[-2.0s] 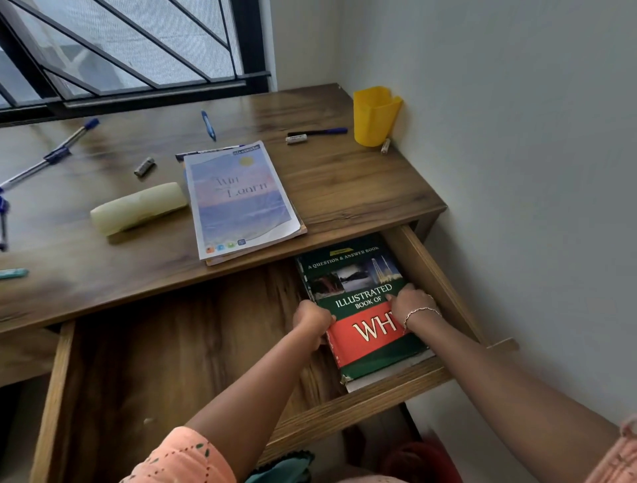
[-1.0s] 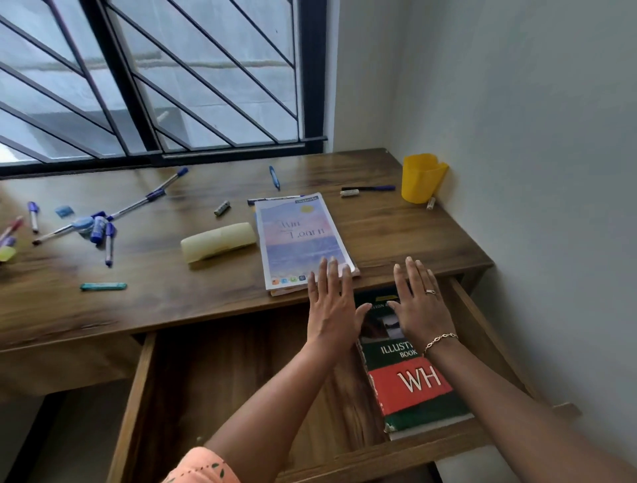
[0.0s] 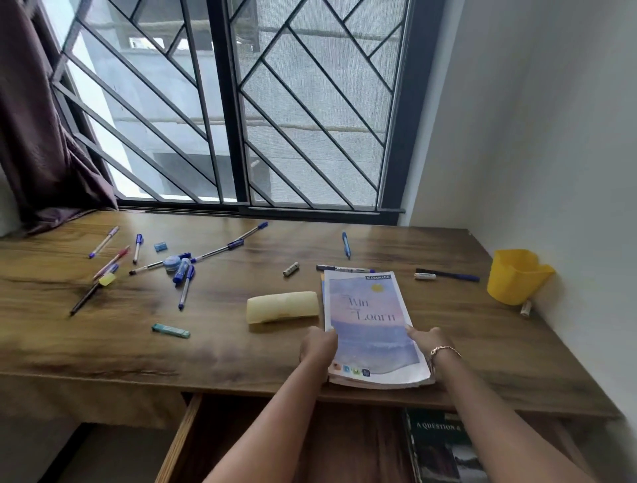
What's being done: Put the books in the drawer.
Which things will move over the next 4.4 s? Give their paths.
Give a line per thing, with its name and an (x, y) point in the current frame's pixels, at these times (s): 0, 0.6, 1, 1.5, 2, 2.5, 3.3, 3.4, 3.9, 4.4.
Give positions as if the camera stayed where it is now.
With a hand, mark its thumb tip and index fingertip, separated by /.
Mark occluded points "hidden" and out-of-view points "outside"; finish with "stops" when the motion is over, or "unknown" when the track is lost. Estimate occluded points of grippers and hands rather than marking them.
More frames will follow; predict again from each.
stack of notebooks with lavender cover: (370, 327) (384, 332) (392, 389) outside outside outside outside outside outside outside
wooden drawer: (363, 448) (363, 448) (363, 448) (363, 448) (363, 448) (363, 448) (363, 448) (363, 448) outside outside
left hand: (334, 329)/(324, 335) (350, 344)/(340, 346) (349, 386)/(336, 382) outside outside outside outside outside outside outside
right hand: (403, 325)/(424, 334) (413, 338)/(418, 339) (434, 381)/(447, 403) outside outside outside outside outside outside outside

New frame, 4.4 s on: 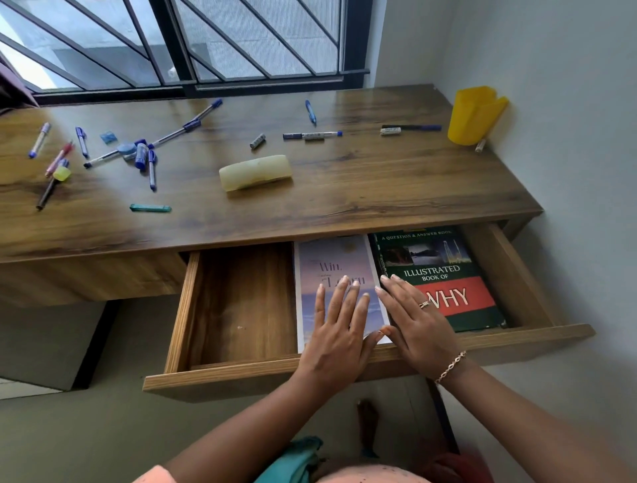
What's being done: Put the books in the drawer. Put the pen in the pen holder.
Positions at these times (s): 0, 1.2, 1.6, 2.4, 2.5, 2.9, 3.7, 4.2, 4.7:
wooden drawer: (358, 307) (358, 209) (348, 199) (348, 199) (348, 199) hidden hidden hidden hidden
black pen with blue cap: (412, 127) (412, 127) (412, 127) (412, 127) (412, 127) (412, 127) (399, 131) (334, 92) (316, 103)
left hand: (378, 323)/(360, 296) (355, 231)/(334, 218) (349, 233)/(335, 215) (327, 165)/(303, 169) (328, 160)/(305, 168) (337, 131)/(323, 112) (322, 111)/(310, 136) (298, 104)/(292, 131) (285, 114)/(276, 136)
right hand: (377, 313)/(379, 282) (348, 224)/(345, 206) (350, 225)/(344, 210) (331, 163)/(337, 162) (330, 156)/(337, 162) (351, 143)/(355, 144) (407, 128)/(396, 125) (335, 91)/(322, 102) (312, 121)/(308, 113)

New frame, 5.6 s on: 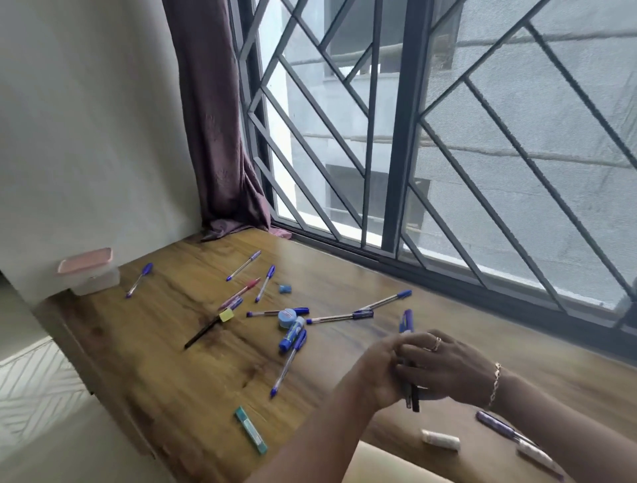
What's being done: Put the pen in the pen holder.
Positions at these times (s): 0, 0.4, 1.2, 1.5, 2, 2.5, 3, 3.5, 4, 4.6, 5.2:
black pen with blue cap: (412, 364) (328, 318) (342, 313) (347, 333) (335, 321) (341, 327) (378, 339) (453, 367) outside outside (389, 311)
light blue pen: (405, 361) (318, 305) (333, 305) (343, 309) (327, 311) (332, 318) (366, 328) (449, 349) outside outside (371, 306)
clear pen with dark blue cap: (340, 318) (345, 316) (339, 327) (344, 314) (325, 300) (330, 307) (359, 309) (454, 346) outside hidden outside
clear pen with blue cap: (386, 301) (386, 301) (386, 301) (386, 301) (388, 307) (391, 316) (377, 331) (462, 376) outside outside (390, 311)
left hand: (421, 336)/(440, 346) (322, 304)/(326, 304) (327, 305)/(329, 308) (340, 300)/(344, 306) (325, 291)/(330, 290) (329, 300)/(337, 299) (363, 299)/(377, 314) (461, 365)/(466, 352) outside outside outside
right hand: (405, 365)/(396, 363) (363, 316)/(345, 313) (338, 310)/(333, 312) (330, 305)/(326, 307) (365, 313)/(366, 312) (376, 322)/(371, 319) (355, 330)/(351, 331) (439, 335)/(432, 339) outside outside unknown

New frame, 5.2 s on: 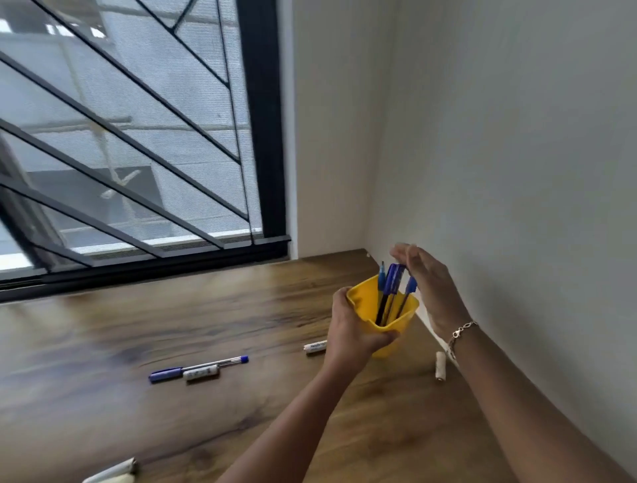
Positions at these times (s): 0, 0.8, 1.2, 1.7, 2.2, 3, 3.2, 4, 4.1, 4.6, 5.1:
yellow pen holder: (382, 314) outside outside outside stops
clear pen with navy cap and blue end: (199, 367) (199, 367) (156, 357) (99, 344) outside outside outside outside outside hidden hidden
left hand: (397, 331)/(355, 285) (16, 380)/outside outside outside outside outside outside outside outside outside outside
right hand: (413, 245)/(390, 242) (131, 354)/(126, 340) (163, 382)/(150, 380) (76, 346)/(98, 343) outside outside outside outside outside outside outside

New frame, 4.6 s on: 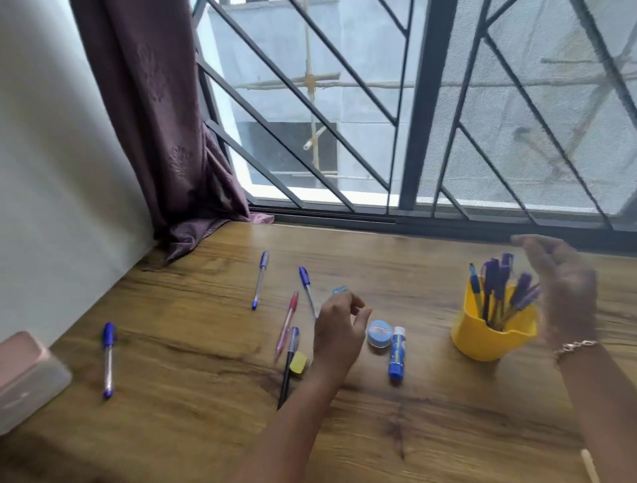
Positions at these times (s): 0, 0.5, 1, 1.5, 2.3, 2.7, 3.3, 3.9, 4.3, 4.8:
clear pen with blue cap: (309, 292) (309, 292) (307, 288) (313, 298) (292, 316) (273, 311) (326, 297) (522, 275) (603, 226) (533, 267)
pink pen: (287, 325) (290, 306) (270, 285) (259, 264) (161, 313) (118, 326) (271, 311) (472, 276) (565, 226) (500, 270)
clear pen with translucent blue cap: (260, 280) (260, 280) (260, 280) (261, 265) (168, 310) (205, 312) (278, 314) (419, 349) (621, 398) outside
long black pen with clear blue cap: (288, 368) (288, 368) (288, 368) (288, 368) (307, 374) (281, 372) (329, 335) (500, 336) (582, 249) (512, 282)
clear pen with bright blue cap: (108, 359) (108, 359) (108, 359) (108, 359) (108, 359) (105, 336) (290, 315) (489, 278) (586, 228) (522, 272)
left hand: (365, 304)/(362, 306) (293, 293)/(280, 297) (269, 284)/(262, 285) (260, 270)/(251, 270) (159, 320)/(152, 320) (102, 346)/(99, 343) (292, 301)/(301, 301) (468, 300)/(507, 288) (469, 247)/(475, 242) (444, 281)/(448, 280)
right hand: (527, 235)/(513, 239) (314, 276)/(314, 266) (312, 284)/(311, 275) (312, 294)/(309, 291) (280, 326)/(289, 310) (261, 321)/(264, 324) (305, 290)/(303, 291) (461, 281)/(458, 274) (545, 216)/(543, 218) (492, 263)/(489, 256)

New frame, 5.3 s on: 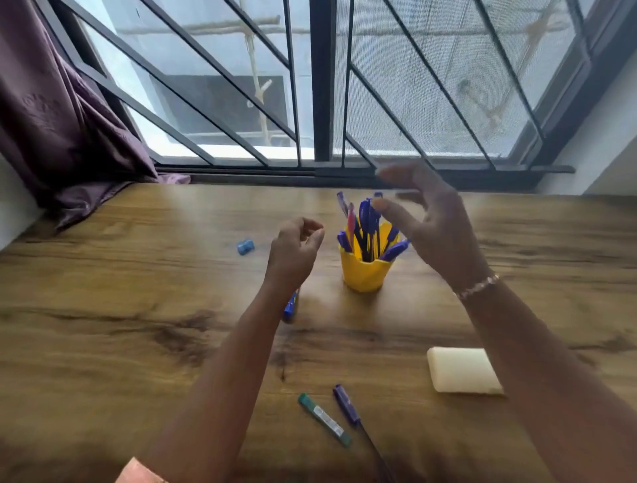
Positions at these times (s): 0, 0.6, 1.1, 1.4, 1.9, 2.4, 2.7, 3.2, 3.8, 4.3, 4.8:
yellow pen holder: (365, 263) (365, 263) (365, 263) (365, 263) (367, 266) (348, 251) (244, 261) (57, 253) outside outside outside
clear pen with translucent blue cap: (362, 430) (354, 397) (393, 201) (374, 222) hidden hidden hidden hidden hidden hidden hidden
left hand: (317, 230)/(319, 228) (326, 234)/(325, 228) (332, 253)/(330, 226) (345, 262)/(337, 224) (353, 275)/(357, 242) (330, 266)/(328, 240) (221, 275)/(227, 243) (17, 256)/(15, 237) outside (17, 280)/outside (150, 286)/(115, 256)
right hand: (367, 217)/(368, 199) (359, 400)/(348, 371) (384, 196)/(384, 181) (368, 222)/(366, 203) (375, 287)/(395, 229) (345, 270)/(356, 207) (244, 282)/(257, 222) (40, 270)/(51, 211) outside/(9, 212) outside/(18, 203) (144, 270)/(161, 226)

